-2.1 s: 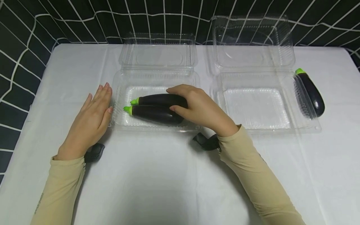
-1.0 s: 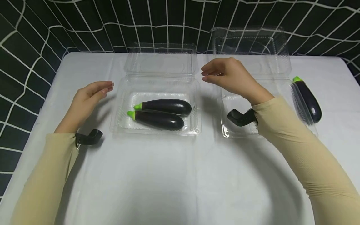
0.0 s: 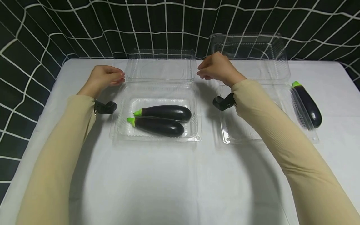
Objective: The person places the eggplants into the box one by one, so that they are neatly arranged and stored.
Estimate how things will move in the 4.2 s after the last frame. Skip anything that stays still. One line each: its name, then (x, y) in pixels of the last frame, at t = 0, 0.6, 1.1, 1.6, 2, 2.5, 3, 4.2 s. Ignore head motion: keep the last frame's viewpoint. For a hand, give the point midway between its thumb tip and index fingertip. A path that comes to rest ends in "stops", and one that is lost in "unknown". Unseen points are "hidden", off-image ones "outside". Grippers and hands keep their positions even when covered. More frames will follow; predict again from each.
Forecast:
clear plastic clamshell box: (159, 100) (160, 100) (160, 94) (160, 87) (160, 86) (160, 86) (160, 86) hidden
left hand: (136, 78) (139, 79) (137, 77) (135, 74) (135, 74) (135, 73) (133, 55) unknown
right hand: (204, 76) (205, 77) (205, 76) (206, 68) (207, 56) (207, 50) (209, 50) unknown

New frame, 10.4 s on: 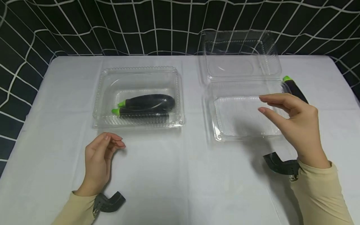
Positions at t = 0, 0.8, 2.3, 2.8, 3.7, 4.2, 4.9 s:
dark purple eggplant with green stem: (296, 91) (296, 91) (298, 97) (298, 97) (308, 92) (313, 86) (297, 90)
left hand: (130, 135) (212, 147) (227, 119) stops
right hand: (262, 105) (305, 98) (297, 101) (297, 102) (308, 99) (314, 93) (301, 98)

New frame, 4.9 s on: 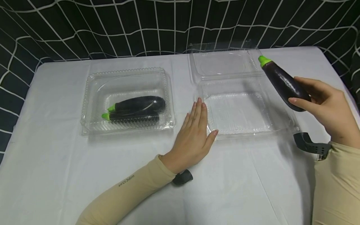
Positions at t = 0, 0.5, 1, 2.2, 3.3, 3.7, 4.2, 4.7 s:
dark purple eggplant with green stem: (285, 84) (273, 89) (262, 95) (240, 118) (238, 114) stops
right hand: (289, 92) (279, 96) (269, 101) (249, 119) (250, 114) (254, 110) (262, 104) (277, 95)

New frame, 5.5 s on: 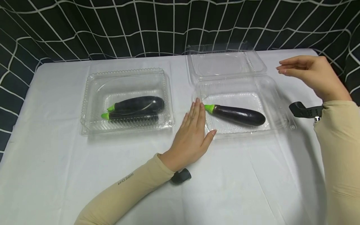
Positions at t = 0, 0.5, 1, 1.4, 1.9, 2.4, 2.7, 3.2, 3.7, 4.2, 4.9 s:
clear plastic clamshell box: (235, 92) (235, 92) (233, 91) (233, 91) (235, 88) (239, 82) (242, 81) (246, 84) (248, 88) (249, 99) (248, 104)
right hand: (276, 73) (268, 71) (264, 73) (263, 73) (265, 71) (271, 68) (274, 69) (277, 72) (284, 71) (282, 77) (278, 86)

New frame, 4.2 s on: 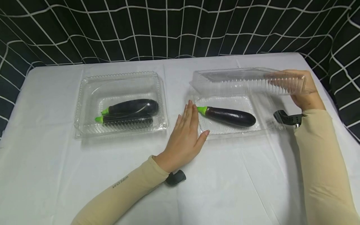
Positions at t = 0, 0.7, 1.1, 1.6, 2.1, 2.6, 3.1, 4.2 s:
clear plastic clamshell box: (239, 101) (239, 105) (238, 106) (236, 106) (230, 103) (231, 103) (231, 103) hidden
right hand: (271, 79) (268, 88) (268, 89) (267, 90) (272, 105) (273, 116) (274, 117) unknown

